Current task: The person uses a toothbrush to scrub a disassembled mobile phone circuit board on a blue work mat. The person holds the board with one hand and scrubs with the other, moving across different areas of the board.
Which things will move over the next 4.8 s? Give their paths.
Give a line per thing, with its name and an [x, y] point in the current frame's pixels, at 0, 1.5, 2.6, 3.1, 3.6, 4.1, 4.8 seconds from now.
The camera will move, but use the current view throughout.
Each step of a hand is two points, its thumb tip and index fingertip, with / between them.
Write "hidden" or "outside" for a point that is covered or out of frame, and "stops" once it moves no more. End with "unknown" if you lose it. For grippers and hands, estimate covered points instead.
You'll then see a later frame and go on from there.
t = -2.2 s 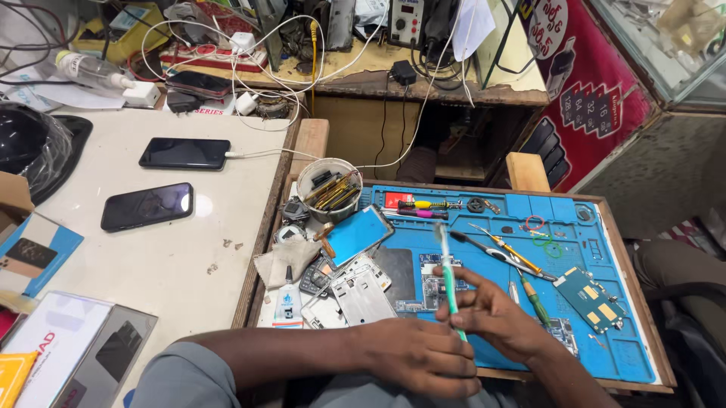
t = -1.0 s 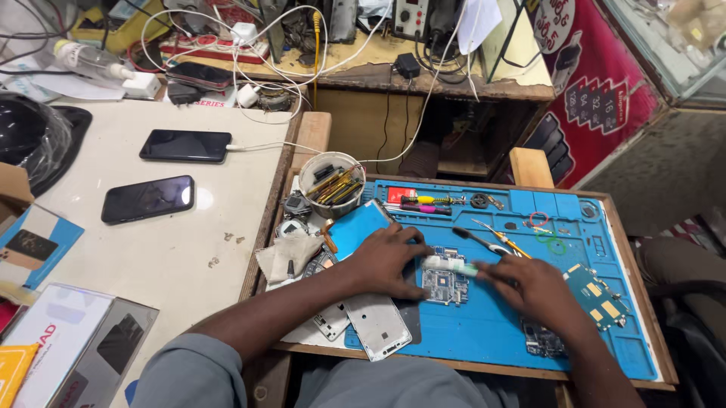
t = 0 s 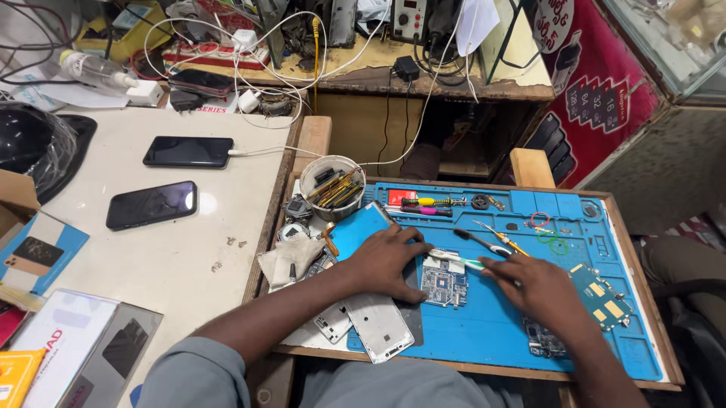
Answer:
green and white toothbrush: [472, 263] [461, 284] [446, 298] [448, 294] [449, 295] [447, 293] [464, 288]
right hand: [493, 281]/[481, 260] [481, 295]/[470, 277] [459, 310]/[447, 292] [469, 305]/[448, 283] [468, 307]/[447, 287] [465, 304]/[447, 283] [487, 298]/[471, 279]

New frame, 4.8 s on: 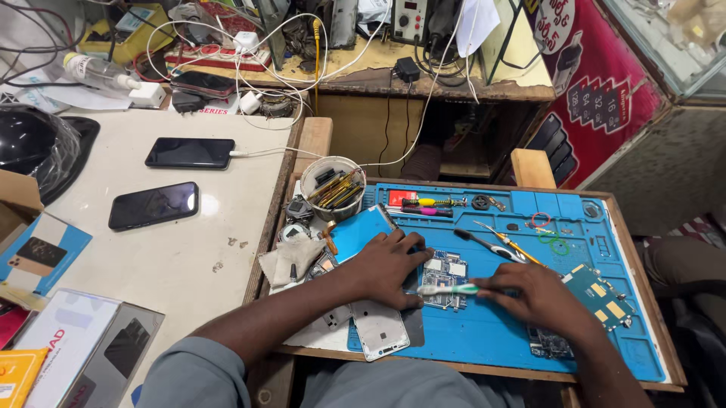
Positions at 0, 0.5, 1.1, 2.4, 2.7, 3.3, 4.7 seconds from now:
green and white toothbrush: [463, 289] [469, 277] [465, 274] [467, 275] [467, 284] [474, 278] [464, 285]

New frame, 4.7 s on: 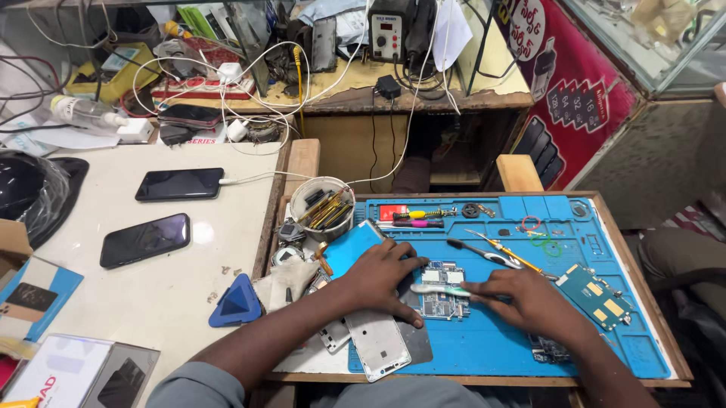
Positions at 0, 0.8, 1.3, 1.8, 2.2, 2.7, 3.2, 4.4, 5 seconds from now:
green and white toothbrush: [457, 291] [467, 276] [466, 283] [466, 282] [471, 278] [456, 301] [453, 300] stops
right hand: [485, 305]/[463, 285] [488, 291]/[469, 270] [490, 299]/[470, 281] [485, 293]/[471, 274] [490, 292]/[480, 278] [477, 309]/[459, 291] stops

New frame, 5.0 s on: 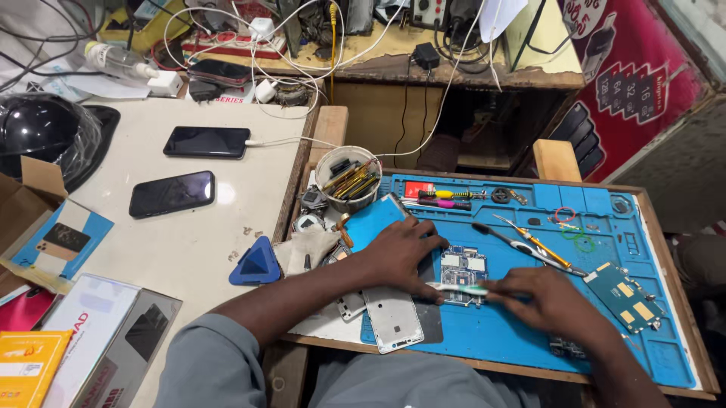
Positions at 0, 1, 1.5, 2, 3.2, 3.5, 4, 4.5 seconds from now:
green and white toothbrush: [472, 290] [488, 282] [472, 291] [489, 292] [470, 294] [469, 295] [456, 291] [471, 290]
right hand: [500, 302]/[478, 279] [504, 297]/[492, 279] [501, 301]/[482, 280] [504, 304]/[493, 289] [495, 307]/[475, 286] [496, 308]/[473, 287] [479, 311]/[452, 288] [500, 307]/[476, 286]

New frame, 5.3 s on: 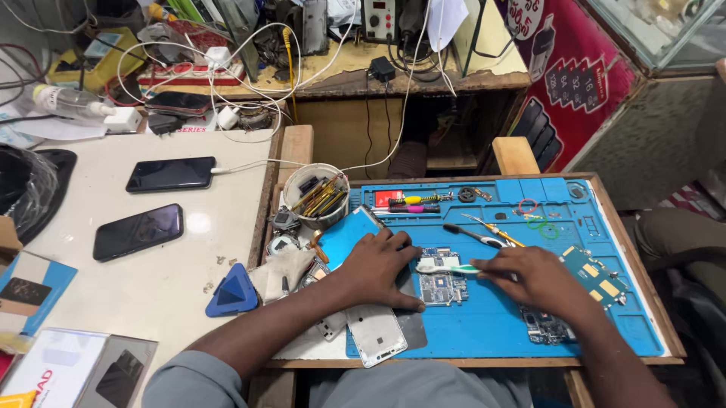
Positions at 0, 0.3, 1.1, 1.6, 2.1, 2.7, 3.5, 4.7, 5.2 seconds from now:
green and white toothbrush: [463, 270] [462, 270] [463, 270] [476, 267] [478, 251] [475, 251] [482, 249] [477, 266] [481, 262]
right hand: [485, 286]/[468, 264] [485, 285]/[469, 265] [487, 286]/[471, 265] [495, 282]/[483, 270] [499, 272]/[487, 252] [499, 269]/[487, 249] [510, 265]/[497, 248] [500, 279]/[482, 263] [506, 275]/[489, 257]

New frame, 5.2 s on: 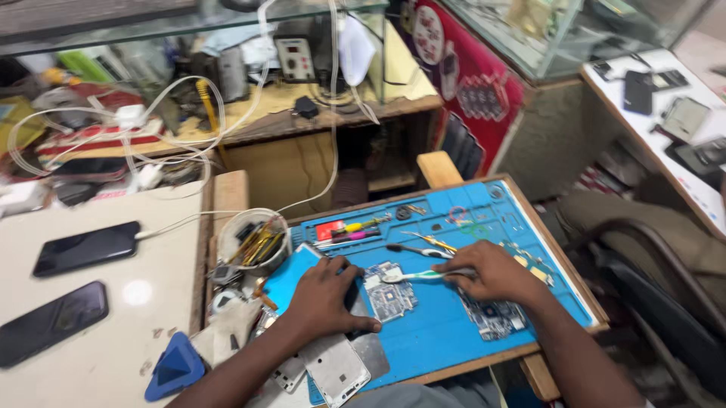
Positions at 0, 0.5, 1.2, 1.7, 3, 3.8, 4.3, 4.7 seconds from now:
green and white toothbrush: [427, 275] [432, 279] [436, 287] [431, 286] [415, 284] [413, 298] stops
left hand: [377, 332]/[357, 272] [373, 330]/[356, 272] [363, 324]/[355, 270] [365, 323]/[356, 269] [371, 331]/[360, 272] [371, 330]/[361, 270] [372, 332]/[361, 271] [376, 334]/[361, 270]
right hand: [451, 283]/[433, 269] [455, 288]/[442, 275] [454, 291]/[440, 283] [450, 290]/[436, 280] [435, 294]/[421, 283] [432, 304]/[416, 296] [435, 311]/[416, 301] [433, 310]/[417, 299]

